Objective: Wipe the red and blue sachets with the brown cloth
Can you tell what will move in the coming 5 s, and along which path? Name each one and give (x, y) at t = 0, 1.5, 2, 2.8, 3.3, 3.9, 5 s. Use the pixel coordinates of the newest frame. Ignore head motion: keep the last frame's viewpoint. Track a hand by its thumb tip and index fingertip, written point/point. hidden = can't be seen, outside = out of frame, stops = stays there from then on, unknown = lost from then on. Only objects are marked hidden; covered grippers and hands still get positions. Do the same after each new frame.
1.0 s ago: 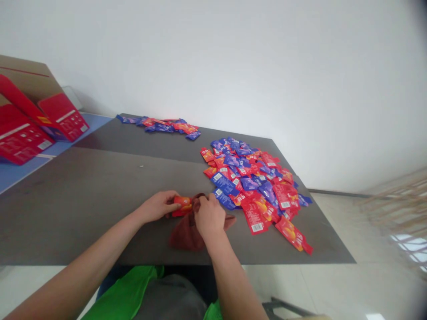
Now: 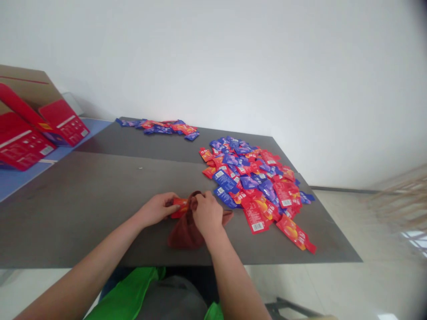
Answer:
brown cloth: (189, 228) (191, 233) (194, 236) (198, 226) (188, 229) (192, 229) (206, 258)
red sachet: (181, 207) (184, 211) (186, 209) (190, 206) (189, 207) (188, 208) (199, 206)
left hand: (180, 207)/(179, 207) (179, 208)/(180, 210) (180, 207)/(178, 211) (182, 207)/(178, 212) (181, 206)/(175, 210) (186, 203)/(178, 207) (168, 210)/(169, 207)
right hand: (198, 202)/(197, 202) (195, 206)/(194, 206) (194, 205)/(195, 204) (204, 197)/(205, 199) (192, 200)/(194, 201) (201, 203)/(204, 201) (218, 228)/(217, 230)

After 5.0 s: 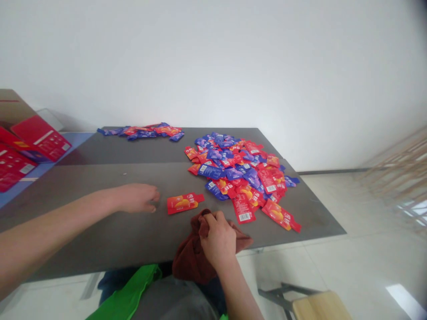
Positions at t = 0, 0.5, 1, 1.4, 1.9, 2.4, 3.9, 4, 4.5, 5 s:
brown cloth: (195, 251) (195, 252) (194, 251) (194, 251) (186, 249) (194, 222) (190, 222) (172, 227) (166, 236) (165, 239)
red sachet: (184, 203) (184, 202) (184, 200) (184, 198) (181, 202) (177, 203) (176, 208) (162, 205) (199, 201) (197, 203)
left hand: (154, 210)/(155, 208) (173, 212)/(173, 208) unknown
right hand: (205, 221)/(205, 223) (203, 220)/(205, 222) (204, 221)/(205, 223) (204, 220)/(205, 224) (195, 219)/(195, 217) (196, 194)/(199, 197) (193, 194)/(194, 195) (179, 200)/(181, 198) (178, 206)/(178, 204) (179, 208)/(178, 206)

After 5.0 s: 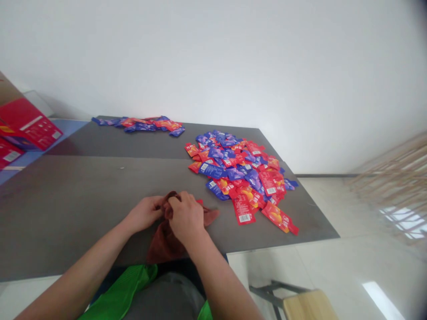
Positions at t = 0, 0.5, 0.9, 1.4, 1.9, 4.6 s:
brown cloth: (165, 237) (169, 236) (181, 229) (188, 227) (202, 232) (182, 217)
red sachet: (199, 203) (201, 204) (175, 207) (182, 206) (190, 205) (206, 187)
blue sachet: (177, 132) (177, 132) (177, 132) (177, 132) (177, 132) (161, 143)
left hand: (172, 208)/(169, 214) (171, 209)/(167, 215) (172, 208)/(166, 215) (173, 207)/(166, 215) (178, 205)/(170, 211) (155, 148)/(154, 149)
right hand: (180, 207)/(179, 204) (179, 207)/(178, 206) (189, 203)/(189, 201) (196, 198)/(197, 197) (213, 205)/(213, 206) (182, 214)/(177, 213)

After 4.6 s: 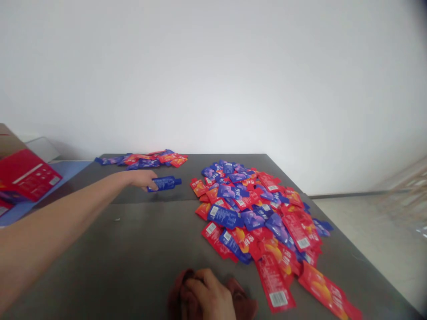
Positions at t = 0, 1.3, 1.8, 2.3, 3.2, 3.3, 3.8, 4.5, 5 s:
brown cloth: (190, 298) outside outside outside outside (181, 318) outside (198, 311) (197, 312)
blue sachet: (163, 184) (183, 272) (187, 278) (145, 297) (139, 311) (158, 305) (154, 308) (165, 308) (165, 306)
left hand: (156, 190)/(155, 189) (166, 285)/(170, 274) (166, 286)/(167, 279) (164, 280)/(166, 281) (165, 279)/(160, 285) (166, 276)/(161, 284) stops
right hand: (189, 292)/(183, 290) (150, 287)/(148, 275) (155, 288)/(154, 277) (169, 275)/(169, 270) (170, 279)/(169, 274) (192, 267)/(190, 265) (188, 275)/(186, 274) (206, 261)/(208, 261) (210, 262)/(211, 263)

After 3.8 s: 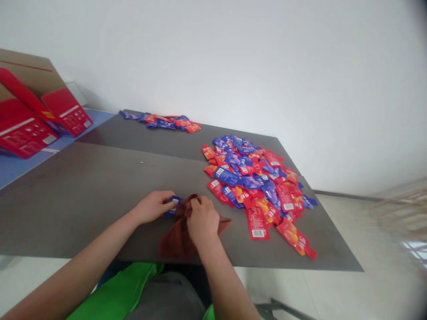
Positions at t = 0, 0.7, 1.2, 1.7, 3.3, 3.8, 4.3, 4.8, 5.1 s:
brown cloth: (181, 234) (197, 228) (196, 229) (200, 229) (205, 260) (205, 260) (205, 261) (175, 239) (185, 222)
blue sachet: (173, 206) (181, 207) (181, 207) (182, 207) (185, 211) (188, 210) (185, 198) (174, 199) (176, 203)
left hand: (177, 204)/(172, 209) (178, 202)/(171, 208) (178, 202)/(171, 208) (178, 202)/(171, 208) (170, 223)/(172, 214) (178, 225)/(176, 214) (175, 204)/(172, 205) (175, 209)/(172, 212) (177, 203)/(170, 213)
right hand: (192, 206)/(191, 207) (207, 201)/(208, 203) (210, 202)/(210, 204) (211, 202)/(212, 204) (218, 231)/(217, 232) (217, 230)/(217, 232) (218, 232)/(216, 233) (184, 211)/(184, 204) (195, 197)/(196, 197)

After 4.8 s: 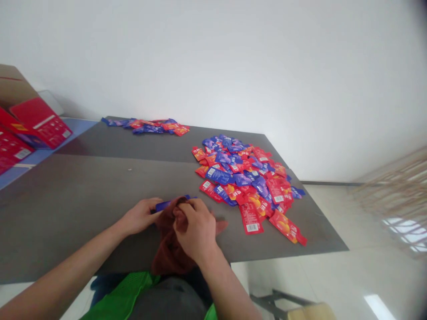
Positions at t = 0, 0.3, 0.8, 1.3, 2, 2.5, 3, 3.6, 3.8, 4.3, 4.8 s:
brown cloth: (171, 244) (181, 226) (188, 227) (186, 231) (185, 235) (186, 235) (180, 237) (170, 241) (196, 233) (199, 231) (202, 230)
blue sachet: (168, 204) (170, 208) (173, 211) (176, 211) (173, 212) (175, 212) (171, 211) (170, 207) (183, 210) (183, 210) (199, 203)
right hand: (179, 215)/(178, 208) (189, 199)/(191, 200) (195, 202)/(193, 201) (196, 206)/(194, 205) (192, 205)/(191, 205) (194, 206)/(194, 206) (187, 207)/(188, 207) (180, 209)/(179, 210) (208, 205)/(207, 206) (209, 204)/(208, 204) (216, 204)/(215, 204)

